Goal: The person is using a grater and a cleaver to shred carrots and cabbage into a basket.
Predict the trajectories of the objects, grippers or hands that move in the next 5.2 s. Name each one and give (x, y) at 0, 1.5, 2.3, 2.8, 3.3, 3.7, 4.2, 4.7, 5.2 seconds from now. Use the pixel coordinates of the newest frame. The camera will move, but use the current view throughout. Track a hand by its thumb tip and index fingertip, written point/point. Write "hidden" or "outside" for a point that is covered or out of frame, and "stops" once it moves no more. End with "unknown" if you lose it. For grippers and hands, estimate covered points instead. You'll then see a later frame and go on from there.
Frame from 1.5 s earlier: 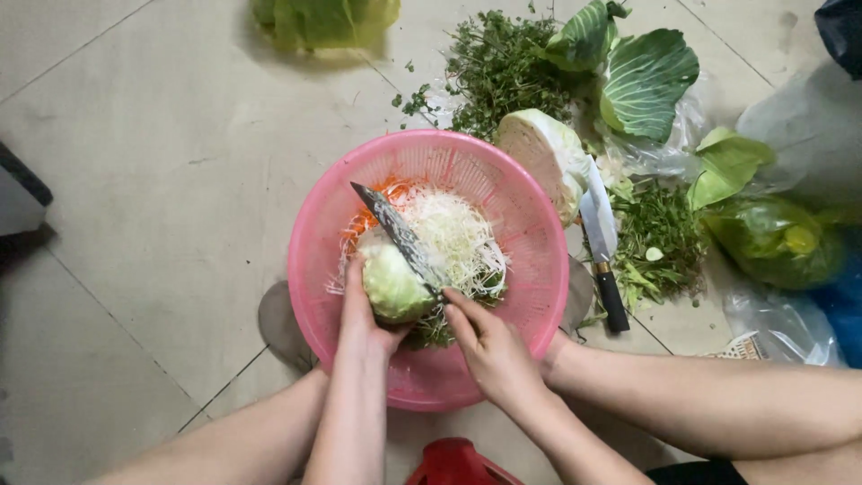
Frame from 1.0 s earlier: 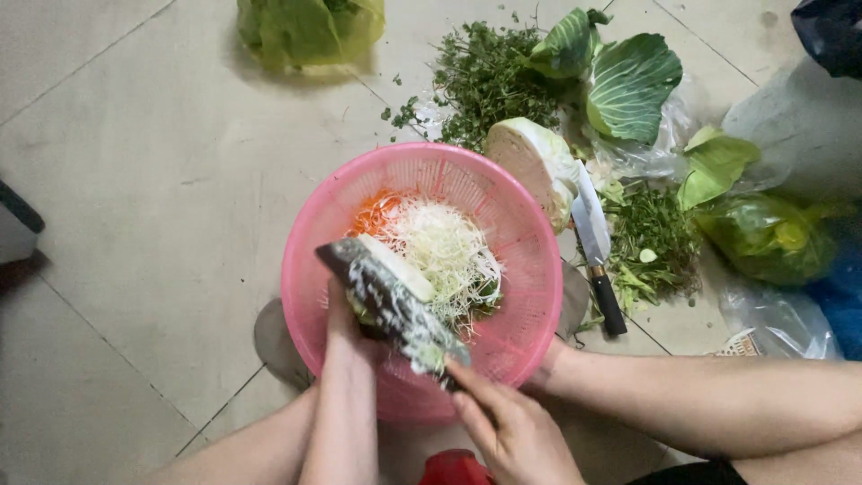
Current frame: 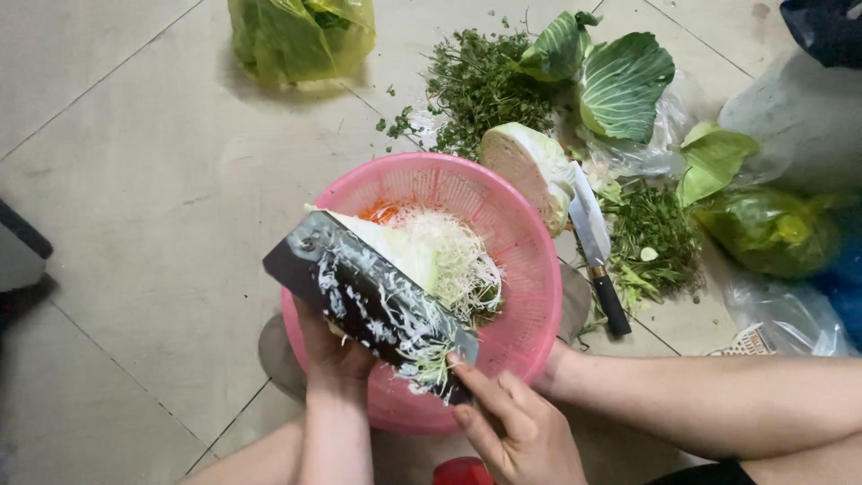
pale green cabbage wedge: (384, 263) (378, 277) (377, 290) (384, 301) (373, 299) (357, 291) (382, 278) (362, 298) (357, 307)
dark-bladed cleaver: (373, 304) (382, 314) (386, 302) (408, 253) (399, 219) (392, 258) (330, 308) (353, 260) (360, 269)
left hand: (297, 273)/(346, 240) (327, 276)/(369, 264) (330, 276)/(373, 269) (339, 282)/(379, 271) (291, 287)/(366, 244) (309, 278)/(355, 246) (313, 290)/(354, 259) (323, 292)/(357, 262) (317, 305)/(359, 274)
right hand: (467, 409)/(466, 362) (457, 388)/(449, 354) (450, 381)/(442, 347) (459, 320)/(455, 299) (465, 314)/(453, 290) (465, 354)/(456, 319) (422, 418)/(412, 367) (423, 362)/(420, 322) (430, 350)/(427, 320)

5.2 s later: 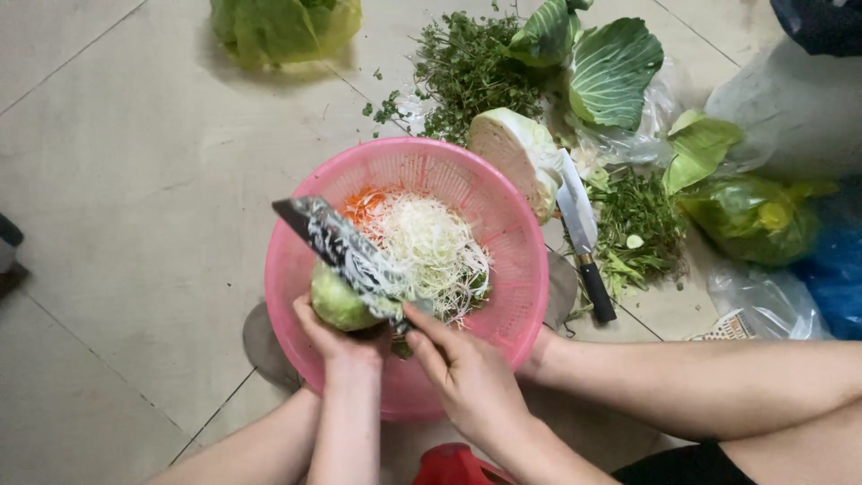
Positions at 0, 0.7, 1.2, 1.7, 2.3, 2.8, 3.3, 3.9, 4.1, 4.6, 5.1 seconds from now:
pale green cabbage wedge: (343, 296) (366, 288) (342, 299) (353, 290) (344, 296) (365, 264) (365, 278) (330, 294) (370, 281) (348, 295) (353, 286)
dark-bladed cleaver: (345, 257) (387, 236) (361, 273) (374, 253) (364, 258) (367, 300) (387, 233) (361, 281) (391, 228) (350, 253) (387, 252)
left hand: (302, 295)/(345, 263) (311, 292)/(353, 256) (301, 302)/(350, 267) (305, 294)/(351, 259) (305, 295)/(347, 263) (298, 295)/(346, 257) (313, 282)/(353, 247) (292, 301)/(343, 262) (313, 290)/(361, 253) (304, 300)/(355, 259) (305, 297)/(351, 260)
right hand: (418, 338)/(414, 308) (433, 316)/(429, 295) (423, 351)/(418, 317) (429, 332)/(424, 303) (424, 334)/(418, 302) (448, 369)/(438, 332) (439, 319)/(435, 294) (425, 348)/(419, 320) (443, 312)/(438, 290) (419, 340)/(415, 306) (440, 328)/(438, 299)

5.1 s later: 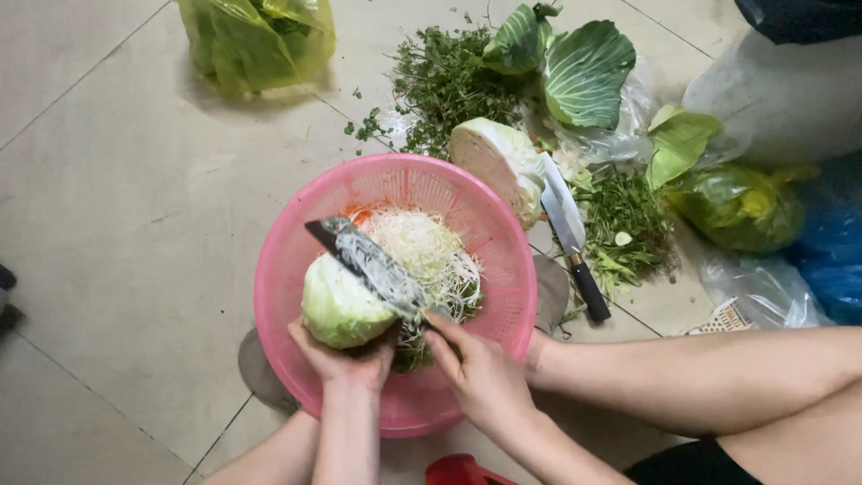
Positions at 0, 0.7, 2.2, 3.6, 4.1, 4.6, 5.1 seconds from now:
pale green cabbage wedge: (343, 303) (347, 286) (356, 281) (364, 292) (367, 289) (373, 307) (365, 312)
dark-bladed cleaver: (373, 268) (336, 290) (336, 291) (353, 298) (356, 318) (374, 253) (373, 275)
left hand: (295, 318)/(341, 278) (284, 326)/(338, 281) (298, 311)/(337, 277) (310, 317)/(350, 282) (314, 317)/(351, 286) (336, 305)/(371, 283) (333, 305)/(367, 278)
right hand: (429, 340)/(427, 311) (408, 366)/(406, 332) (410, 386)/(408, 346) (416, 370)/(412, 337) (421, 399)/(416, 359) (425, 344)/(421, 313) (431, 348)/(426, 319)

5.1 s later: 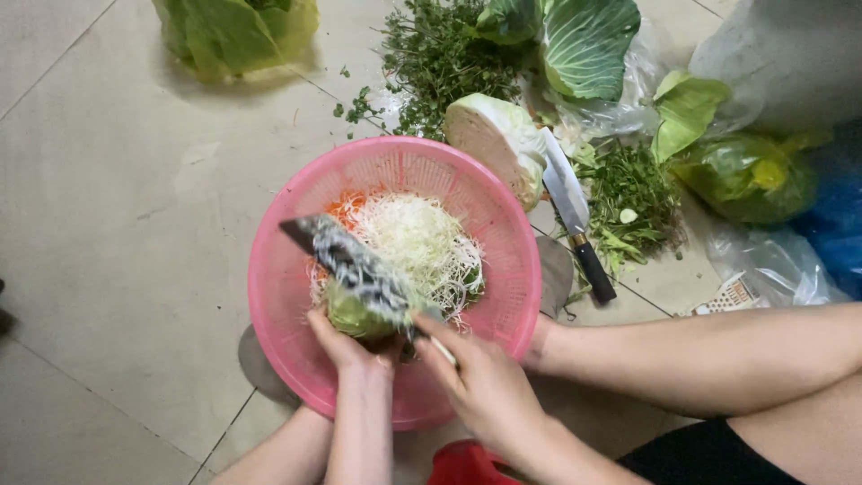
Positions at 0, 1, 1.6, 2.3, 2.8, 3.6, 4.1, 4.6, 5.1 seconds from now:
pale green cabbage wedge: (356, 306) (338, 312) (358, 299) (297, 299) (344, 288) (339, 284) (344, 271) (365, 301) (342, 279)
dark-bladed cleaver: (358, 269) (346, 290) (359, 262) (447, 248) (436, 220) (431, 229) (389, 214) (432, 160) (432, 187)
left hand: (321, 300)/(356, 270) (297, 308)/(342, 271) (310, 300)/(352, 274) (231, 321)/(288, 260) (246, 308)/(294, 251) (259, 311)/(304, 250) (296, 284)/(334, 247) (292, 351)/(331, 234) (289, 299)/(330, 256)
right hand: (420, 343)/(416, 312) (411, 365)/(409, 330) (423, 337)/(420, 310) (454, 348)/(471, 306) (419, 319)/(429, 314) (459, 332)/(468, 293) (429, 305)/(436, 264) (454, 282)/(440, 264) (452, 308)/(465, 266)

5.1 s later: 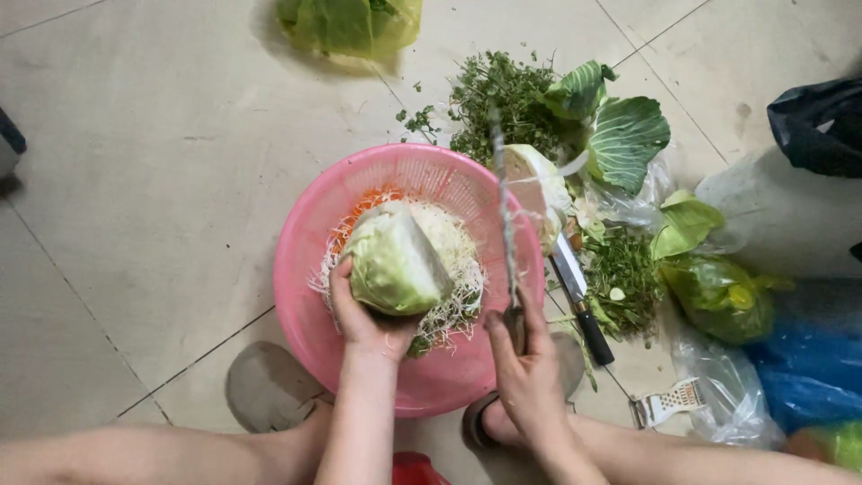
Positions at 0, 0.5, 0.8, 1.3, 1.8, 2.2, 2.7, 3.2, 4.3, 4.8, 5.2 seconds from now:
pale green cabbage wedge: (395, 261) (386, 277) (390, 274) (385, 279) (390, 284) (385, 284) (374, 286) (397, 286) (398, 281) (401, 275) (398, 284)
dark-bladed cleaver: (505, 209) (403, 296) (406, 287) (447, 274) (426, 246) (418, 268) (403, 274) (419, 238) (411, 245) (426, 241) (419, 246)
left hand: (347, 261)/(386, 237) (348, 277)/(381, 254) (350, 275)/(385, 253) (344, 276)/(383, 264) (347, 277)/(388, 268) (348, 270)/(387, 256) (346, 270)/(385, 252) (359, 278)/(400, 267) (355, 269)/(397, 262) (363, 267)/(400, 257) (362, 270)/(400, 262)
right hand: (489, 320)/(507, 287) (454, 383)/(455, 344) (460, 366)/(457, 335) (486, 382)/(476, 355) (468, 340)/(465, 311) (468, 352)/(465, 320) (449, 358)/(448, 329) (450, 324)/(450, 302) (450, 329)/(451, 307) (461, 313)/(461, 294) (457, 320)/(456, 301)

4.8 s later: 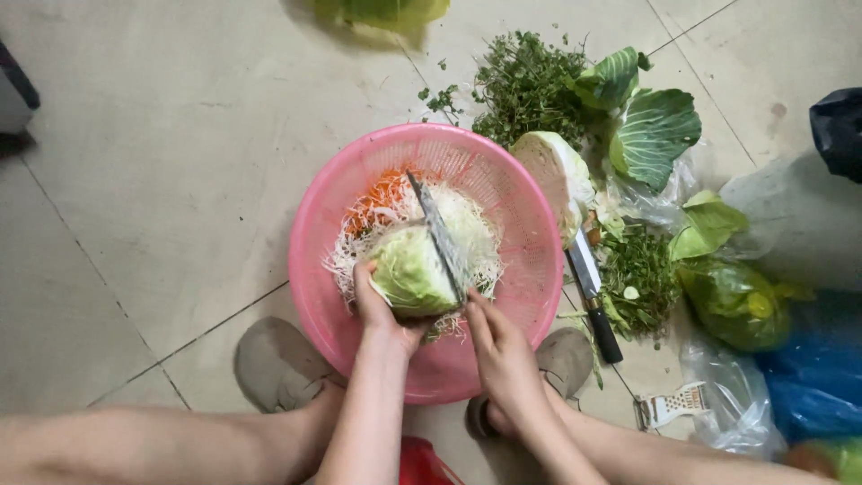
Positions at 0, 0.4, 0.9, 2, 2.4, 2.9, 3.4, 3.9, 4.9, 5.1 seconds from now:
pale green cabbage wedge: (409, 271) (405, 279) (378, 269) (402, 264) (426, 240) (406, 246) (387, 247) (386, 272) (411, 265) (402, 284)
dark-bladed cleaver: (439, 238) (431, 243) (411, 284) (434, 229) (491, 226) (449, 224) (403, 299) (408, 270) (412, 311) (435, 248)
left hand: (371, 260)/(409, 251) (369, 263)/(408, 256) (351, 264)/(393, 253) (355, 257)/(399, 240) (440, 259)/(372, 204) (364, 246)/(394, 227) (332, 261)/(369, 233) (353, 268)/(391, 246) (351, 272)/(389, 252) (363, 272)/(409, 256)
right hand: (471, 317)/(471, 296) (467, 324)/(465, 303) (461, 376)/(461, 347) (463, 304)/(458, 285) (522, 317)/(504, 342) (483, 334)/(476, 303) (456, 399)/(457, 358) (454, 368)/(455, 336) (464, 395)/(463, 361) (464, 336)/(465, 315)

